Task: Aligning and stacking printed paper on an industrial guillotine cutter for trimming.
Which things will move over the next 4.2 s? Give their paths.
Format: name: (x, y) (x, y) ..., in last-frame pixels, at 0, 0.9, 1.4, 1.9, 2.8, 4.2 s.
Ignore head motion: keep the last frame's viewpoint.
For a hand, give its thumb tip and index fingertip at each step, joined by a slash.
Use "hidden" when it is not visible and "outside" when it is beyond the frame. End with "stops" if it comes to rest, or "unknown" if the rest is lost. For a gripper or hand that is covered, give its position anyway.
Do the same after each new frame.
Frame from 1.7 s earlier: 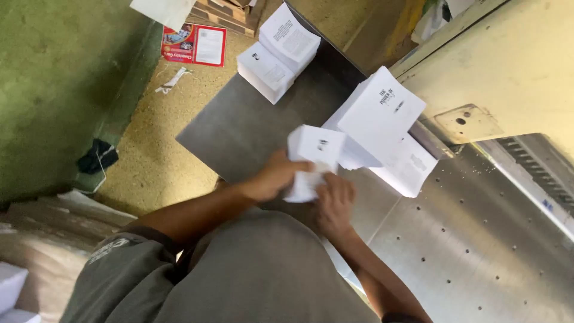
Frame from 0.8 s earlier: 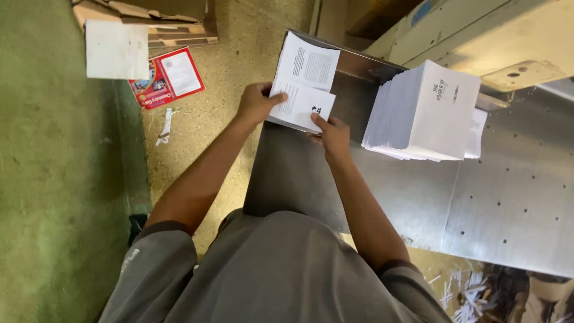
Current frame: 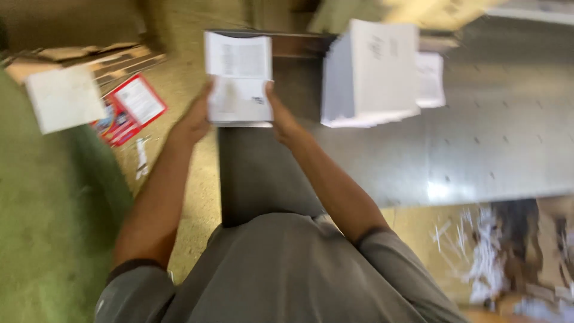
small stack of printed pages with black logo: (240, 100) (228, 103) (228, 103) (228, 103) hidden hidden
stack of printed sheets with title page: (430, 80) (443, 78) (447, 82) (465, 94) outside outside
left hand: (214, 77)/(231, 82) (422, 126)/(377, 118) (430, 99)/(388, 110) (442, 91)/(414, 101) (558, 176)/(534, 166) outside
right hand: (264, 77)/(252, 88) (430, 93)/(436, 85) (427, 85)/(425, 88) (446, 99)/(436, 102) outside/(571, 173) outside

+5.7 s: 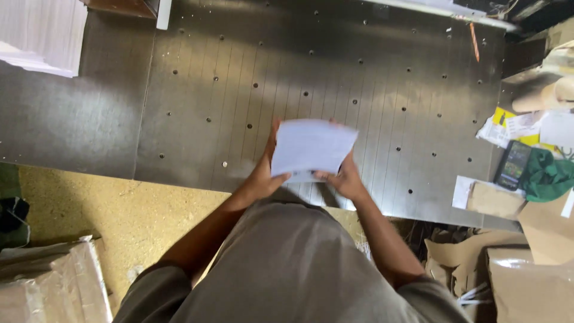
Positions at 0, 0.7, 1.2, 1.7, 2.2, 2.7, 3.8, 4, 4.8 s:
stack of printed sheets with title page: (310, 150) (319, 130) (311, 163) (312, 162) (312, 162) (314, 163) (294, 156) (291, 155) (289, 146)
left hand: (294, 169)/(278, 120) (303, 159)/(278, 112) (301, 174)/(278, 131) (295, 172)/(279, 133) (285, 177)/(290, 148) (290, 173)/(282, 158) (281, 172)/(274, 141) (288, 170)/(266, 136) (281, 152)/(278, 130)
right hand: (311, 172)/(339, 125) (315, 163)/(349, 125) (311, 180)/(331, 153) (312, 173)/(331, 154) (310, 175)/(324, 154) (296, 174)/(295, 162) (281, 210)/(288, 125) (273, 193)/(271, 122) (304, 151)/(300, 136)

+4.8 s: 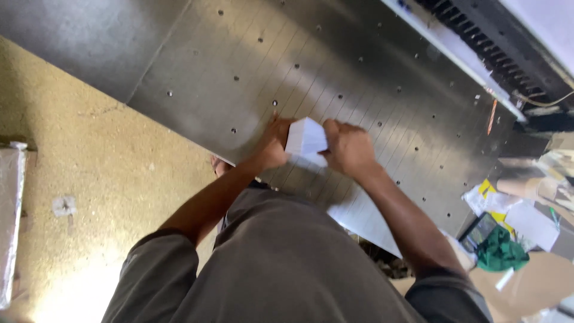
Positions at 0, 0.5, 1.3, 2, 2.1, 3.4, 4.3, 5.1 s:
stack of printed sheets with title page: (309, 140) (302, 133) (314, 129) (301, 82) (306, 87) outside (357, 11) (353, 1)
left hand: (297, 143)/(304, 120) (296, 139)/(294, 116) (256, 129)/(262, 67) (301, 113)/(284, 107) (303, 120)/(290, 119) outside outside/(339, 2) (330, 9)/outside
right hand: (323, 151)/(327, 136) (327, 149)/(325, 135) (348, 162)/(352, 159) (310, 96)/(315, 103) (313, 100)/(312, 108) (375, 10)/(369, 18) (361, 36)/(370, 37) (354, 22)/(381, 9)

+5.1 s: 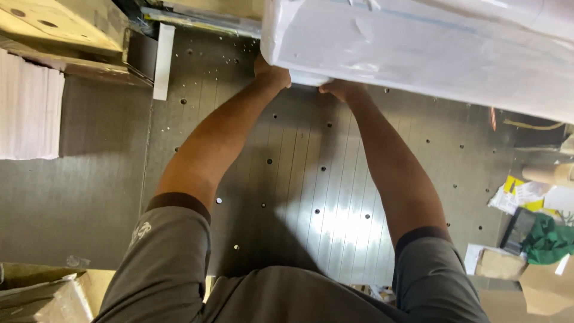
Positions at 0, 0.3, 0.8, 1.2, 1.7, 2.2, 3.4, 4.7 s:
stack of printed sheets with title page: (308, 78) (310, 80) (319, 65) (319, 65) (319, 65) (319, 65) (319, 65) (305, 64)
left hand: (288, 79)/(285, 65) (288, 86)/(284, 70) (266, 141)/(254, 114) (197, 268)/(195, 254) (209, 259)/(210, 262) (214, 253)/(208, 270) (202, 236)/(150, 234) (241, 57)/(216, 28)
right hand: (318, 92)/(340, 64) (321, 92)/(341, 65) (347, 155)/(364, 141) (456, 268)/(438, 280) (464, 271)/(444, 282) (467, 271)/(442, 283) (321, 165)/(320, 156) (304, 96)/(301, 92)

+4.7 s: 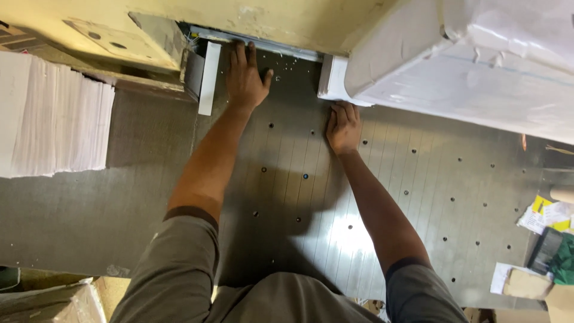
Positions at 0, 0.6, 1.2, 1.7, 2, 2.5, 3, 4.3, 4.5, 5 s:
stack of printed sheets with title page: (337, 81) (340, 85) (240, 253) (214, 285) (130, 294) (20, 296) outside outside outside outside
left hand: (272, 72)/(249, 44) (321, 79)/(320, 69) (229, 255)/(215, 255) (196, 282)/(199, 278) outside/(103, 315) (1, 317)/(14, 297) outside outside outside outside
right hand: (335, 111)/(332, 107) (362, 88)/(372, 85) (254, 236)/(244, 212) outside/(200, 320) (131, 297)/(148, 262) (44, 286)/(57, 262) outside outside outside outside

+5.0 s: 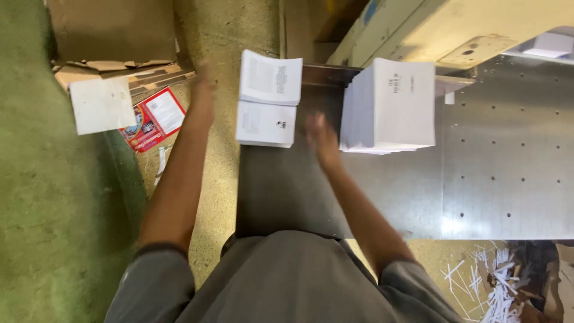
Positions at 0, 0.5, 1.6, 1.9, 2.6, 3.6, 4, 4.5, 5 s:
small stack of printed pages with black logo: (549, 45) (549, 45) (553, 81) (554, 91) (396, 203) (301, 174) (275, 139) (264, 114) (255, 112)
left hand: (201, 69)/(206, 72) (382, 210)/(381, 205) (514, 142)/(520, 119) (555, 132)/(532, 118) (388, 206)/(375, 188) (298, 197)/(280, 185) (261, 144)/(246, 136) (252, 109)/(235, 106) (211, 100)/(225, 106)
right hand: (323, 119)/(310, 120) (492, 173)/(498, 173) (538, 61)/(551, 49) (554, 98)/(566, 104) (424, 204)/(413, 178) (309, 181)/(318, 167) (291, 153)/(298, 143) (276, 118)/(290, 121) (305, 149)/(299, 144)

